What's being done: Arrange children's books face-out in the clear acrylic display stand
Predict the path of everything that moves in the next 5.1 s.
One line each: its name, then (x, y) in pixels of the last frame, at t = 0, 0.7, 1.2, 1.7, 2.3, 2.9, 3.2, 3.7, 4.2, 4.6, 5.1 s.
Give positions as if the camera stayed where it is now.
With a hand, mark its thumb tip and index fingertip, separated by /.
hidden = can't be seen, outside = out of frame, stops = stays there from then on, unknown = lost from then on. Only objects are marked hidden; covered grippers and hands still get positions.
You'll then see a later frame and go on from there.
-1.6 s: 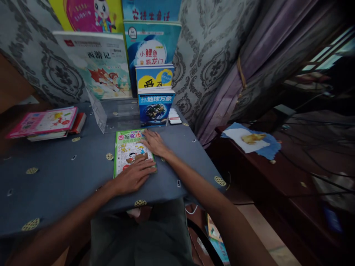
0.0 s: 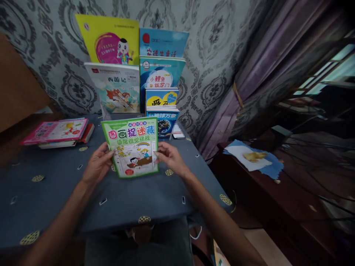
green picture puzzle book: (134, 149) (140, 177) (140, 175) (139, 175) (140, 172) (138, 175) (139, 174) (138, 175) (140, 175) (143, 164) (128, 144)
left hand: (115, 151)/(116, 143) (121, 181)/(129, 181) (121, 181)/(130, 181) (134, 174)/(139, 163) (153, 201)/(167, 197) (121, 166)/(126, 157) (122, 165)/(126, 157) (112, 178)/(128, 174) (118, 178)/(134, 174) (122, 165)/(129, 162) (110, 142)/(114, 145)
right hand: (152, 153)/(151, 150) (138, 166)/(128, 163) (143, 155)/(139, 149) (152, 154)/(145, 148) (151, 154)/(145, 149) (120, 181)/(117, 164) (117, 215)/(111, 200) (148, 188)/(143, 173) (151, 183)/(147, 171) (173, 160)/(157, 162) (148, 143)/(146, 137)

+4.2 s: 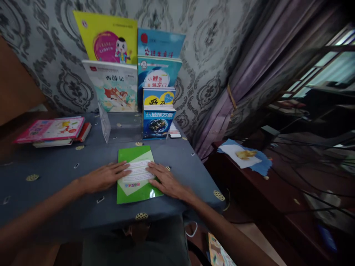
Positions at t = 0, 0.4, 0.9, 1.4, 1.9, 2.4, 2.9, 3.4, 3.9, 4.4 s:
green picture puzzle book: (138, 173) (141, 162) (126, 142) (126, 143) (127, 140) (126, 141) (125, 141) (122, 142) (127, 154) (131, 160)
left hand: (115, 176)/(132, 172) (120, 163)/(127, 159) (109, 140)/(113, 142) (112, 147)/(114, 146) (119, 150)/(115, 147) (119, 151)/(114, 147) (118, 150)/(111, 150) (114, 148)/(110, 150) (110, 147)/(109, 156) (118, 149)/(113, 160)
right hand: (148, 180)/(145, 169) (170, 158)/(154, 159) (146, 141)/(144, 135) (142, 151)/(139, 149) (142, 151)/(139, 149) (143, 151)/(139, 150) (143, 151)/(140, 152) (140, 154)/(143, 160) (153, 142)/(148, 145) (156, 137)/(157, 146)

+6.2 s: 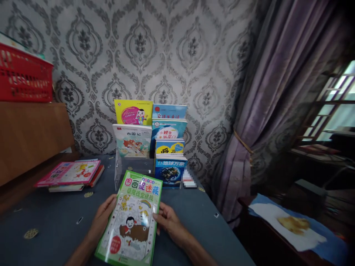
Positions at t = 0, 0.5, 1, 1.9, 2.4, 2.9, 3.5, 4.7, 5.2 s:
green picture puzzle book: (133, 216) (130, 212) (128, 177) (130, 131) (130, 131) (132, 136) (133, 139) stops
left hand: (119, 197)/(121, 199) (112, 202)/(114, 206) (110, 178)/(110, 179) (112, 135)/(116, 134) (114, 135)/(117, 133) unknown
right hand: (152, 215)/(146, 209) (146, 212)/(141, 205) (142, 180)/(139, 176) (145, 136)/(143, 133) (145, 135)/(143, 131) (147, 139)/(146, 131) (142, 146)/(143, 137) (142, 147)/(146, 137) (145, 139)/(148, 129)

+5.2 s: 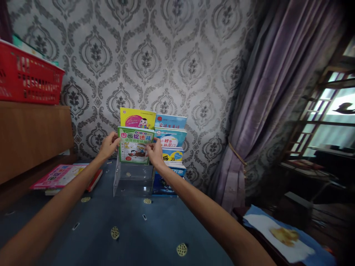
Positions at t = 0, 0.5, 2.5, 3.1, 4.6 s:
green picture puzzle book: (135, 146) (136, 137) (131, 108) (134, 120) (137, 129)
left hand: (121, 139)/(118, 139) (120, 128)/(118, 129) (111, 94)/(112, 97) (117, 111)/(115, 112) (123, 131)/(122, 133)
right hand: (147, 146)/(150, 136) (148, 133)/(150, 135) (150, 130)/(149, 132) (147, 135)/(148, 134) (151, 144)/(150, 138)

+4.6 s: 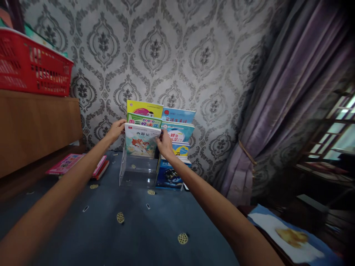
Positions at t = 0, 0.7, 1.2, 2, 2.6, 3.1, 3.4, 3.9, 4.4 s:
pink picture puzzle book: (69, 164) (69, 164) (69, 164) (69, 164) (69, 164) (69, 164) (69, 164) (69, 164) (78, 165)
left hand: (129, 124)/(128, 126) (131, 126)/(131, 127) (130, 132)/(128, 138) (130, 121)/(131, 124) (131, 126)/(130, 132) (130, 128)/(130, 135) (128, 133)/(129, 136) (103, 174)/(103, 167) (93, 175)/(93, 170)
right hand: (156, 138)/(156, 131) (157, 133)/(156, 132) (158, 137)/(157, 131) (160, 131)/(157, 125) (161, 134)/(159, 128) (160, 140)/(157, 133) (155, 153)/(151, 147) (140, 206)/(136, 201) (141, 205)/(137, 205)

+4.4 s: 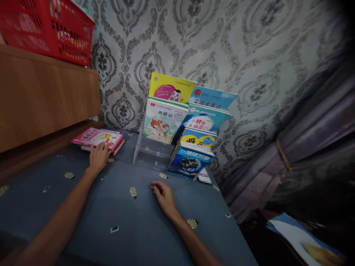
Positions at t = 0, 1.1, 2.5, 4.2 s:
pink picture puzzle book: (98, 138) (100, 140) (108, 168) (154, 203)
left hand: (110, 150)/(111, 145) (106, 147)/(106, 147) (101, 189)/(110, 184) (127, 205)/(138, 201)
right hand: (154, 186)/(149, 185) (154, 187)/(148, 186) (154, 188)/(148, 187) (167, 229)/(161, 228)

